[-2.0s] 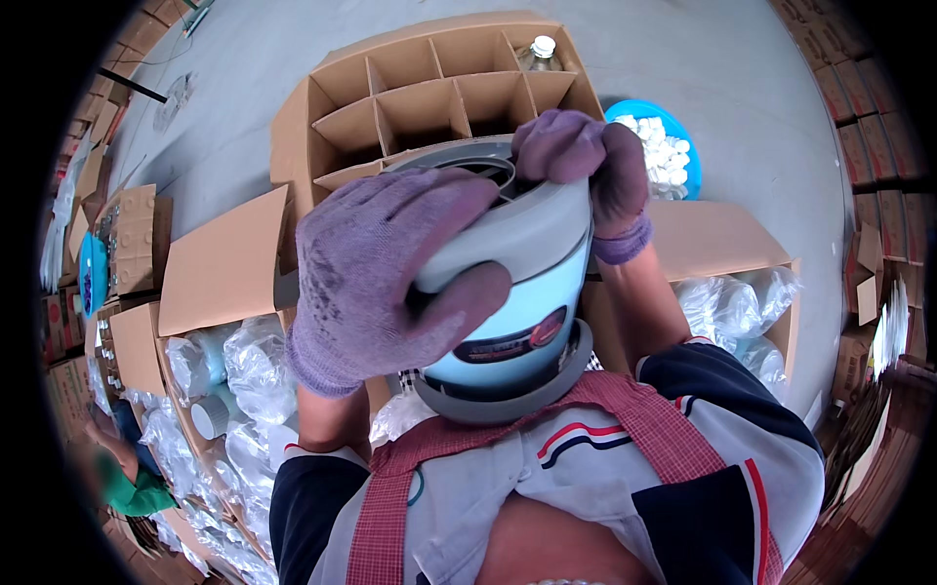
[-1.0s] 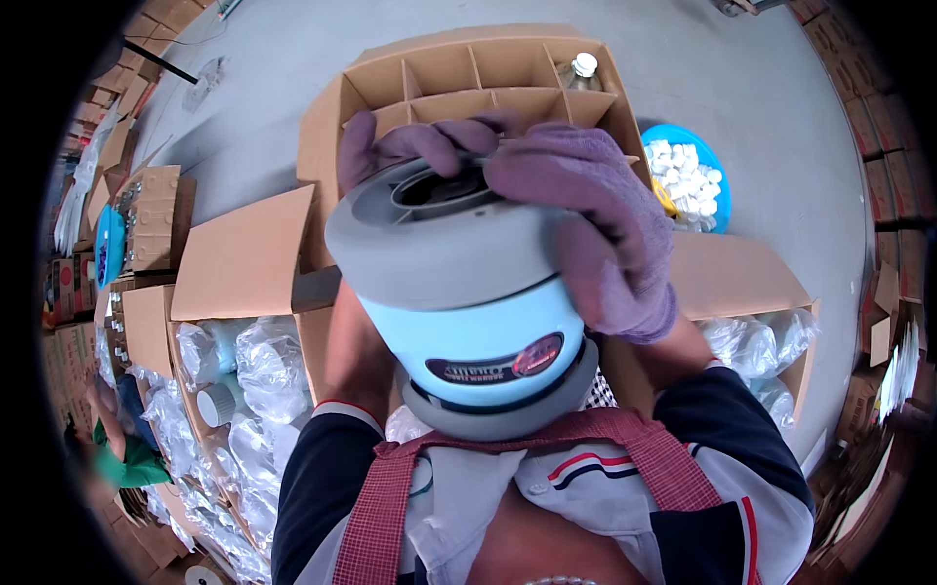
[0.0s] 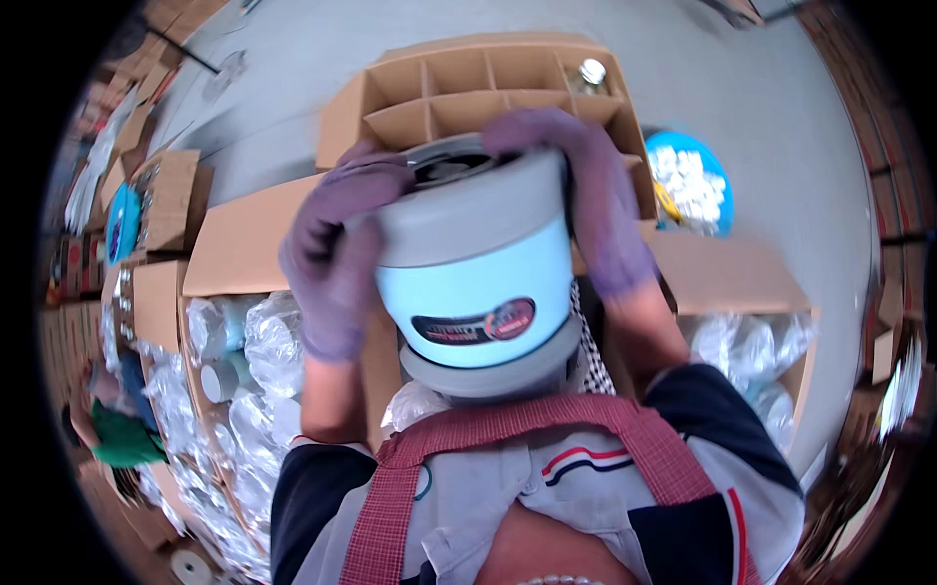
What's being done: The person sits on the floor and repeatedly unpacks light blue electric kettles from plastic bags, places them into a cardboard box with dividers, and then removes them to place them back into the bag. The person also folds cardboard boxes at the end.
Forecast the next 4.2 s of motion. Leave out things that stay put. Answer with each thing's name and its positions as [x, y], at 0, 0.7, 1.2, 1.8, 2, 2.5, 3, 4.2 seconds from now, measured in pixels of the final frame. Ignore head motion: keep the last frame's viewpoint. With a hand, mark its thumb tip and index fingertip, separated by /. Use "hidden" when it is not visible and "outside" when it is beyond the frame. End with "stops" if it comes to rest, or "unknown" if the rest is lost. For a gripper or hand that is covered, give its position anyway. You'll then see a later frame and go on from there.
light blue thermos flask: [476, 285] [520, 315] [599, 378] [594, 446] [617, 403] [542, 389] [466, 306] [260, 418]
grey thermos base cap: [466, 197] [558, 140] [718, 340] [680, 488] [742, 407] hidden hidden hidden
clear plastic bag: [414, 407] [414, 407] [414, 407] [414, 407] [414, 407] [489, 431] [437, 344] [260, 418]
light blue thermos flask: hidden hidden hidden hidden hidden hidden [270, 392] [283, 332]
clear plastic bag: hidden hidden hidden hidden hidden hidden [267, 389] [296, 338]
left hand: [379, 206]/[403, 166] [381, 214]/[402, 170] [571, 262]/[591, 246] [583, 336]/[593, 335] [520, 330]/[539, 289] [471, 338]/[469, 303] [437, 364]/[424, 327] [207, 387]/[207, 379]
right hand: [568, 147]/[514, 144] [678, 116]/[618, 117] [732, 331]/[715, 291] [729, 478]/[707, 472] [756, 433]/[760, 368] [690, 208]/[678, 155] [597, 188]/[578, 172] [285, 347]/[263, 346]

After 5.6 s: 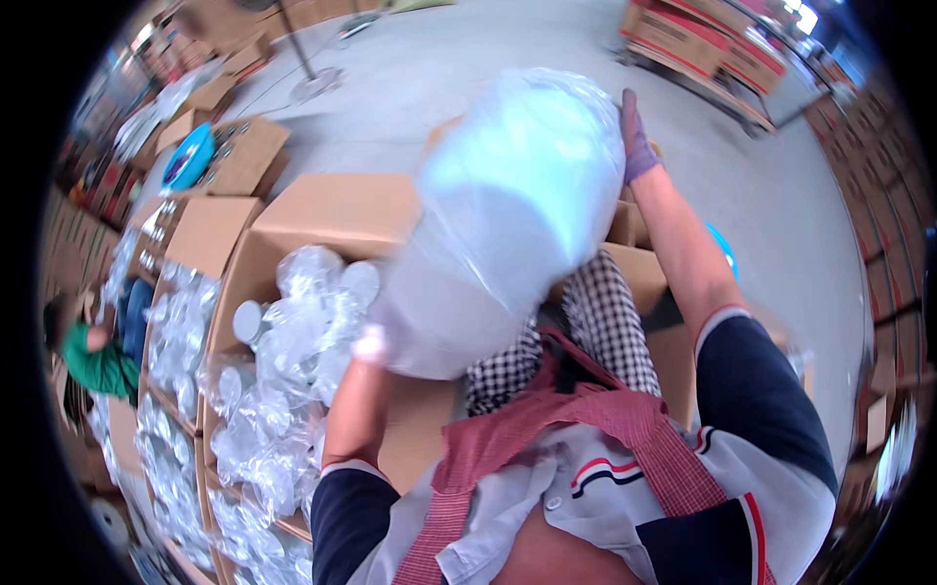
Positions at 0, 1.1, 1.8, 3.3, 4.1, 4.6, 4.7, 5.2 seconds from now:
light blue thermos flask: [505, 212] [605, 198] [590, 184] [595, 263] [585, 262] [580, 260] [580, 261] [580, 293]
grey thermos base cap: hidden [597, 161] [593, 139] hidden [560, 122] [616, 141] [616, 140] [620, 179]
clear plastic bag: [490, 234] hidden hidden [560, 373] stops
silver glass thermos liner: [637, 157] [637, 157] [637, 157] [596, 216] [582, 223] hidden hidden hidden
left hand: [420, 272]/[412, 243] [572, 140]/[576, 119] [560, 118]/[560, 98] [609, 201]/[612, 181] [545, 120]/[539, 117] [583, 132]/[595, 101] [600, 130]/[594, 115] [611, 180]/[614, 164]
right hand: [617, 90]/[567, 98] [640, 143]/[612, 138] [630, 115]/[594, 123] [663, 141]/[599, 150] [555, 150]/[563, 126] [652, 143]/[641, 126] [650, 136]/[639, 131] [654, 160]/[640, 173]

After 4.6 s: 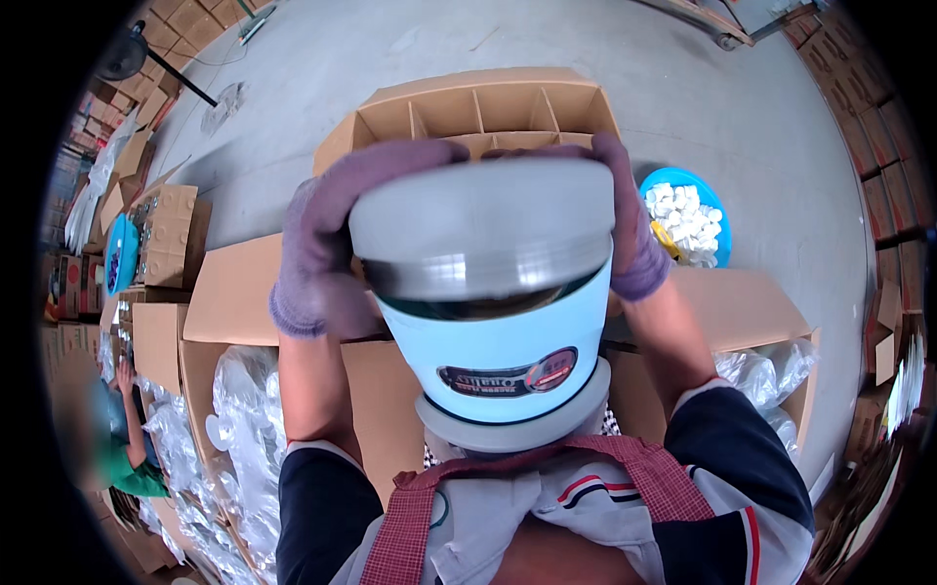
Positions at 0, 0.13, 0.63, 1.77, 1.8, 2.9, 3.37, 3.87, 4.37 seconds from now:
light blue thermos flask: [501, 344] [499, 349] [512, 376] [615, 461] [617, 462] [599, 307] [252, 372] [230, 359] hidden
grey thermos base cap: [483, 222] [475, 237] [510, 287] [706, 568] [708, 575] hidden hidden hidden hidden
clear plastic bag: [505, 443] [505, 443] [505, 443] [505, 443] [505, 443] [621, 242] [263, 359] [238, 352] hidden
left hand: [368, 305]/[418, 148] [381, 326]/[427, 176] [471, 344]/[486, 280] [712, 550]/[710, 538] [710, 558]/[706, 548] [406, 365]/[394, 326] [268, 461]/[265, 441] [250, 391]/[250, 398] [175, 460]/[151, 440]
right hand: [580, 167]/[557, 126] [566, 172]/[548, 150] [586, 200]/[562, 228] [717, 417]/[700, 366] [718, 421]/[706, 373] [733, 227]/[717, 200] [352, 209]/[350, 232] [368, 262]/[381, 270] [335, 431]/[316, 409]

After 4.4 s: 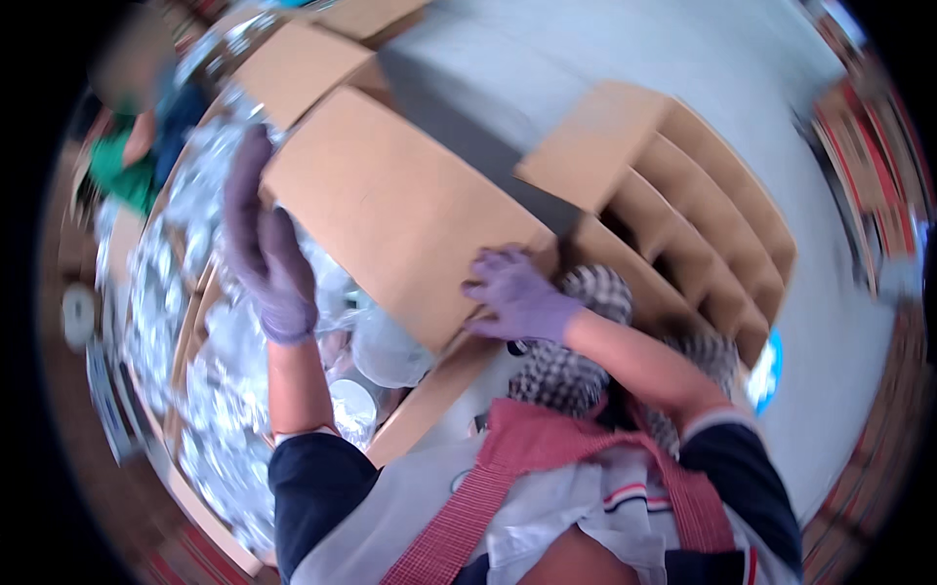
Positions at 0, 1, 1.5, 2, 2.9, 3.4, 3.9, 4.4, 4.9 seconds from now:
cardboard box with dividers: [688, 234] [668, 211] [739, 40] hidden [279, 232] [315, 239] [311, 380] [331, 456] [431, 420]
white foam sheet: hidden hidden hidden hidden [448, 288] [447, 489] outside [711, 537] [711, 537]
left hand: [278, 200]/[261, 147] [480, 299]/[451, 250] [617, 223]/[634, 215] outside/[472, 502] [560, 312]/[539, 298] [281, 555]/[211, 582] [792, 583]/outside [649, 551]/[634, 563] [561, 462]/[562, 450]
right hand: [476, 312]/[469, 277] [686, 311]/[684, 300] unknown

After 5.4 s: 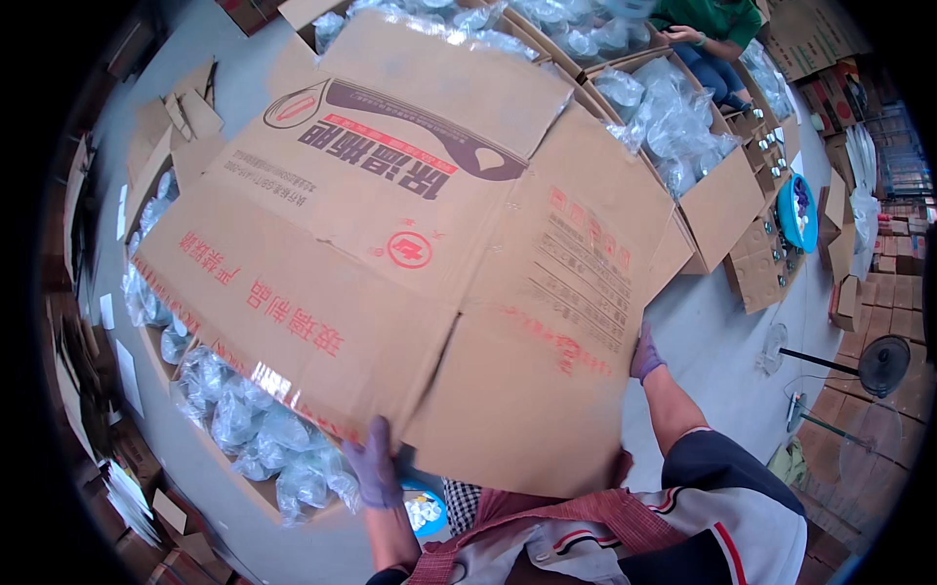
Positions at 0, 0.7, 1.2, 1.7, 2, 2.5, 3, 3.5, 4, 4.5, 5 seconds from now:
cardboard box with dividers: [425, 263] hidden hidden hidden hidden hidden hidden hidden [120, 100] hidden hidden
right hand: [642, 320]/[620, 321] [736, 337]/[704, 315] [788, 300]/[751, 266] [830, 238]/[788, 201] [797, 173]/[756, 145] outside unknown

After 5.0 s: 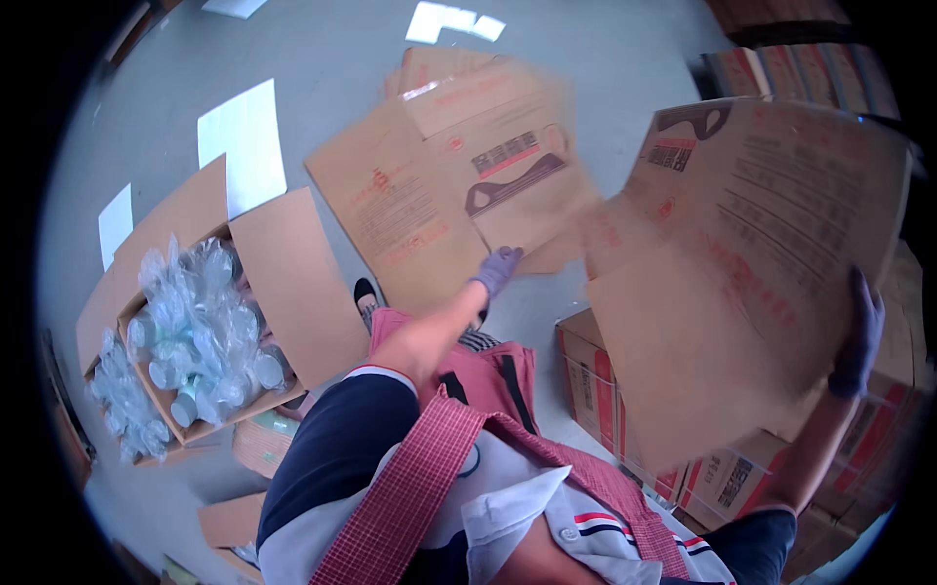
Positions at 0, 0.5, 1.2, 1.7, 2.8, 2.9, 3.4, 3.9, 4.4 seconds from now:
cardboard box with dividers: [739, 263] [461, 177] [477, 148] [592, 149] [473, 253] [470, 260] [456, 238] [552, 134] [529, 34]
flattened printed cardboard box: [447, 183] [417, 228] [474, 157] [613, 145] [475, 255] [473, 263] [463, 247] [527, 149] [510, 45]
stack of flattened cardboard: [432, 66] [432, 66] [432, 66] [432, 66] hidden hidden [508, 280] [508, 170] [491, 50]
left hand: [510, 246]/[505, 253] [361, 245]/[343, 254] [492, 228]/[500, 210] [573, 125]/[558, 118] [482, 289]/[471, 292] [482, 290]/[471, 293] [499, 285]/[493, 284] [543, 176]/[510, 161] [487, 38]/[459, 41]
right hand: [847, 264]/[839, 256] [459, 217]/[465, 198] [507, 229]/[514, 201] [612, 157]/[622, 135] [548, 240]/[531, 229] [549, 237]/[530, 225] [556, 234]/[531, 219] [644, 149]/[626, 120] [600, 86]/[596, 36]

